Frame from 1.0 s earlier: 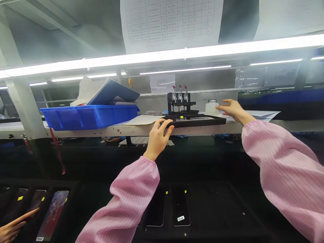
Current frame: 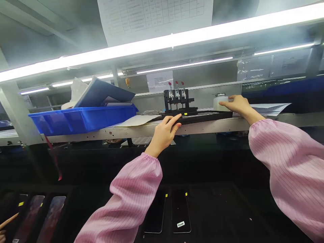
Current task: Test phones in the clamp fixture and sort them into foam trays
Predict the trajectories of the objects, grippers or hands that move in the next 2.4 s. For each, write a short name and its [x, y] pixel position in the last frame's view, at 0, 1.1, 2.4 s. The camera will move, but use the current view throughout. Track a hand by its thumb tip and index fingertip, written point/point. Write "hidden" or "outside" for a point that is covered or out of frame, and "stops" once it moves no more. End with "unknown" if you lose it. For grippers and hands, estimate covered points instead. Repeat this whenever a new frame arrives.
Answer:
black foam tray holding a phone: [200, 117] [197, 117] [187, 118]
left hand: [179, 124]/[181, 115] [155, 125]/[157, 127] [126, 133]/[130, 129]

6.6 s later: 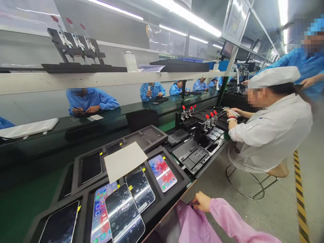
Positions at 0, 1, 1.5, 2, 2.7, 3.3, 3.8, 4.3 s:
white label sheet with yellow backing: [125, 161] [125, 161] [124, 160] [125, 153] [125, 148] [127, 145] stops
clear ballpoint pen: hidden [165, 188] [157, 150] [143, 148] [144, 144] [133, 147] stops
right hand: [192, 207]/[194, 205] [145, 208]/[151, 206] [149, 145]/[147, 145] [137, 145]/[138, 143] [134, 138]/[136, 142] [121, 152]/[124, 156] [121, 155]/[125, 156] [122, 155]/[125, 156]

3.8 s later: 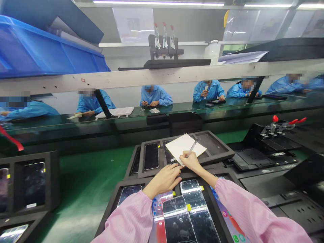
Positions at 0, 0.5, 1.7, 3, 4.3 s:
clear ballpoint pen: [191, 150] [190, 150] [190, 149] [191, 152] [189, 163]
left hand: [181, 179]/[183, 174] [182, 179]/[183, 175] [182, 179]/[184, 172] [181, 176]/[184, 169] [185, 181]/[190, 170]
right hand: [177, 155]/[180, 156] [178, 155]/[180, 157] [179, 153]/[181, 155] [180, 150]/[182, 154] [176, 165]/[171, 163]

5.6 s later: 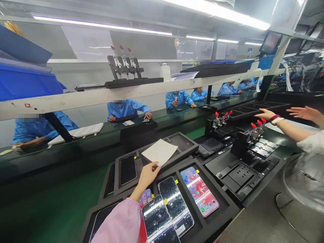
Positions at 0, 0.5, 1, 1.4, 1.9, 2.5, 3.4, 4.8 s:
white label sheet with yellow backing: [159, 152] [159, 153] [167, 158] [160, 162] [153, 160] [140, 154] [139, 154] [148, 111]
dark-screen phone with yellow sticker: [159, 221] [159, 221] [159, 221] [159, 221] [159, 221] [159, 221] [159, 221] [159, 212]
left hand: [160, 166]/[159, 162] [158, 159]/[157, 156] [161, 160]/[162, 157] [168, 169]/[168, 168] [165, 168]/[165, 167] [142, 155]/[143, 155] [141, 155]/[141, 155] [154, 230]/[168, 206]

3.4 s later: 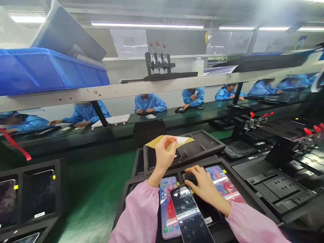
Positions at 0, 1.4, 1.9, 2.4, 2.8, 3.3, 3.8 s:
white label sheet with yellow backing: [170, 142] [186, 102] [167, 86] [155, 76] stops
dark-screen phone with yellow sticker: [189, 215] [186, 197] [162, 161] [147, 150] [140, 148] [131, 127] [133, 128]
small black foam tray: [150, 130] [150, 130] [150, 130] [150, 130] [150, 130] [150, 130] [128, 128]
left hand: [177, 142]/[176, 142] [184, 210]/[194, 194] [166, 160]/[171, 152] [135, 136]/[133, 136] [126, 146]/[126, 146] [111, 152]/[120, 150] [119, 156]/[123, 156]
right hand: [187, 182]/[185, 174] [197, 103]/[195, 97] unknown

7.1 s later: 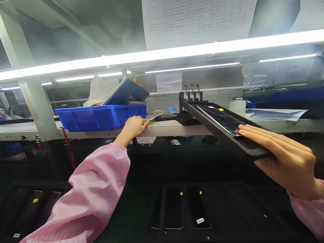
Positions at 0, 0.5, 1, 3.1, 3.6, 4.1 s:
black foam tray holding a phone: [189, 120] [209, 118] [217, 121] [218, 145] [225, 146] hidden
dark-screen phone with yellow sticker: [222, 120] [266, 109] hidden hidden hidden [214, 95]
small black foam tray: [226, 128] [271, 120] hidden hidden hidden [218, 94]
left hand: [150, 122]/[148, 121] [191, 126]/[190, 120] [234, 129]/[227, 120] unknown
right hand: [260, 147]/[245, 134] [302, 144]/[308, 123] unknown

